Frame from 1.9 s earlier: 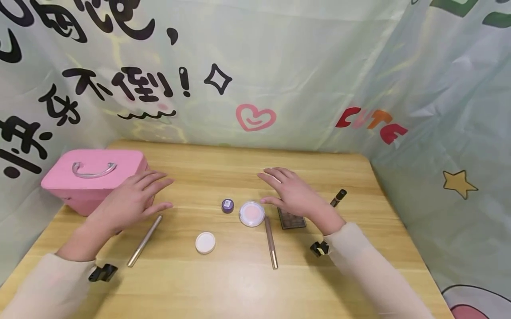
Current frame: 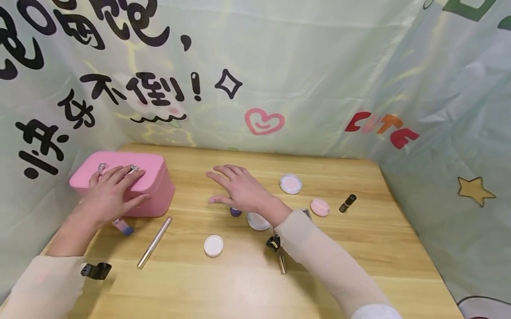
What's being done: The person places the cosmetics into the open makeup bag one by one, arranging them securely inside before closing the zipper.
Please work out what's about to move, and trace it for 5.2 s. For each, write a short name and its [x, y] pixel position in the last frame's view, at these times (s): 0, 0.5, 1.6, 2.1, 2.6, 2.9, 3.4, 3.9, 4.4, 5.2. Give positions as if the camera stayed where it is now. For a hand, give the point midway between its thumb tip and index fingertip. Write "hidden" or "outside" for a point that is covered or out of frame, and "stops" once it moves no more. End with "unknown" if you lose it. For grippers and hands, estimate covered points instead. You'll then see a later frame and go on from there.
pink makeup case: [123, 183] [137, 182] [150, 182] [152, 181] [164, 179] [173, 177] [186, 175] [190, 175] [198, 173] [207, 172]
silver makeup pen: [155, 242] [156, 243] [179, 254] stops
left hand: [147, 185] [161, 185] [172, 189] [175, 188] [186, 188] [192, 186] [201, 184] [203, 184] [208, 184] [213, 181]
right hand: [211, 188] [206, 184] [175, 178] [180, 183] [191, 181] [201, 180] [213, 179] [212, 181] [218, 181] [223, 181]

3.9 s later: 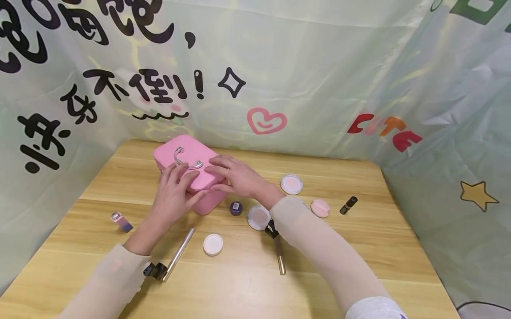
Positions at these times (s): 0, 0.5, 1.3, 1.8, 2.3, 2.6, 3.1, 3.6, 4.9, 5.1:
pink makeup case: [192, 173] [200, 172] [208, 171] [215, 170] [228, 171] [240, 173] [253, 178] [262, 185] stops
small purple jar: [236, 208] [236, 208] [236, 208] [236, 208] [242, 212] [244, 217] [247, 224] [250, 232] stops
large round pink blush compact: [259, 218] [259, 218] [259, 218] [259, 218] [259, 218] [265, 220] [270, 231] [273, 242] [274, 247] [274, 247]
brown and gold makeup pencil: [279, 248] [279, 248] [279, 248] [279, 248] [279, 248] [279, 248] [297, 244] [298, 248] [293, 247] [293, 247]
left hand: [204, 183] [209, 182] [215, 180] [216, 181] [231, 183] [240, 187] [250, 193] [257, 202] [274, 210] [274, 211]
right hand: [213, 180] [219, 180] [225, 180] [230, 182] [244, 184] [254, 187] [265, 195] [272, 204] [285, 209] [286, 210]

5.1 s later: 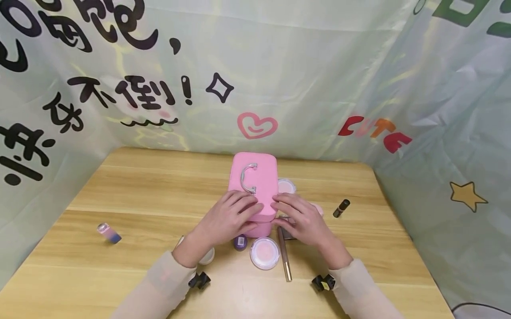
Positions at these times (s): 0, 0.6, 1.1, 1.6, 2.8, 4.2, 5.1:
left hand: [264, 216] [265, 214] [259, 207] [254, 203] [216, 185] [211, 185] [207, 189]
right hand: [276, 215] [275, 212] [274, 207] [267, 222] [270, 223] [273, 226] [282, 217]

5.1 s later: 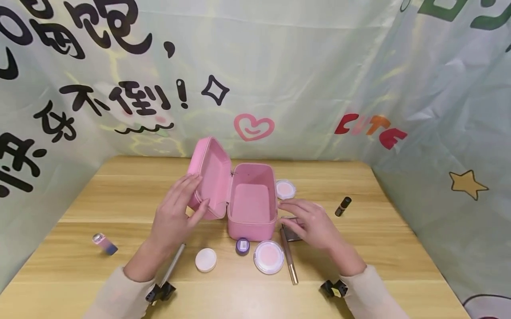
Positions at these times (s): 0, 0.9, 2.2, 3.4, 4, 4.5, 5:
eyeshadow palette: [293, 229] [295, 228] [294, 224] [285, 196] [260, 190] [250, 190] [244, 193]
right hand: [284, 216] [297, 226] [294, 228] [283, 199] [260, 189] [250, 189] [247, 195]

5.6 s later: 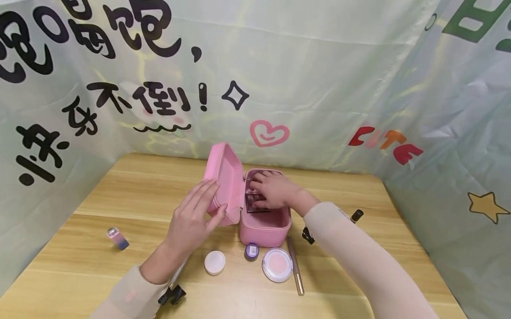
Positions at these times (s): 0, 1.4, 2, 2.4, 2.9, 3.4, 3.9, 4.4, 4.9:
small round white compact: [296, 197] [296, 197] [296, 197] [296, 198] [296, 199] [297, 196] [300, 190] [301, 183] [290, 184]
right hand: [256, 196] [296, 178] [295, 189] [292, 195] [292, 197] [295, 196] [297, 190] [297, 186] [285, 186]

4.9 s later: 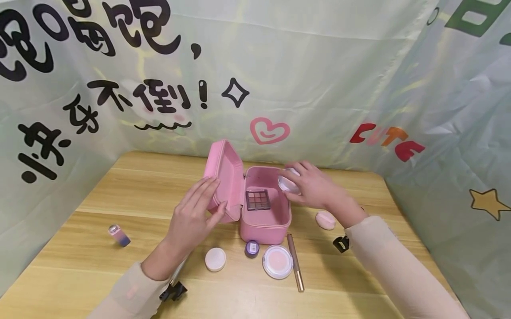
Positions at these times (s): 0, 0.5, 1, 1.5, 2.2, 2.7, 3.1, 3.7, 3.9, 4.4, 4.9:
small round white compact: [290, 182] [278, 187] [269, 192] [264, 203] [257, 216] stops
right hand: [285, 184] [274, 190] [265, 197] [260, 209] [257, 217] [259, 209] [266, 204] [274, 204] [278, 206] [284, 215] [286, 228]

